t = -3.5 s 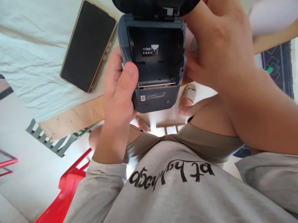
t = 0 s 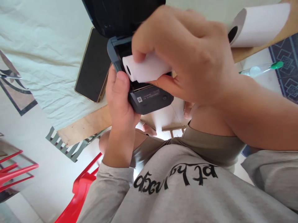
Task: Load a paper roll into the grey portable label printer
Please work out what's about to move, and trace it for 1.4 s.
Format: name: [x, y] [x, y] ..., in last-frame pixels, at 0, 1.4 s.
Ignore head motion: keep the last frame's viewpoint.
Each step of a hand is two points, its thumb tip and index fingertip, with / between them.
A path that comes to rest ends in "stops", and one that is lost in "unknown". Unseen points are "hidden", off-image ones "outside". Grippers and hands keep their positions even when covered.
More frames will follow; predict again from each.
grey portable label printer: [137, 71] [146, 71]
white paper roll: [147, 67] [157, 91]
left hand: [101, 69]/[132, 57] [156, 101]/[127, 47]

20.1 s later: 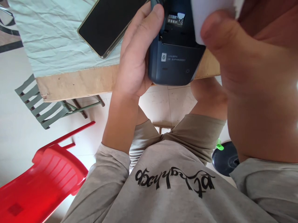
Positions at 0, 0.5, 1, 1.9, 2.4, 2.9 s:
white paper roll: hidden hidden hidden [178, 36] [182, 42] [175, 60]
left hand: outside/[171, 15] [148, 8]/[174, 19] [148, 4]/[166, 11] [180, 19]/[175, 23] [176, 21]/[172, 18] [180, 22]/[171, 16]

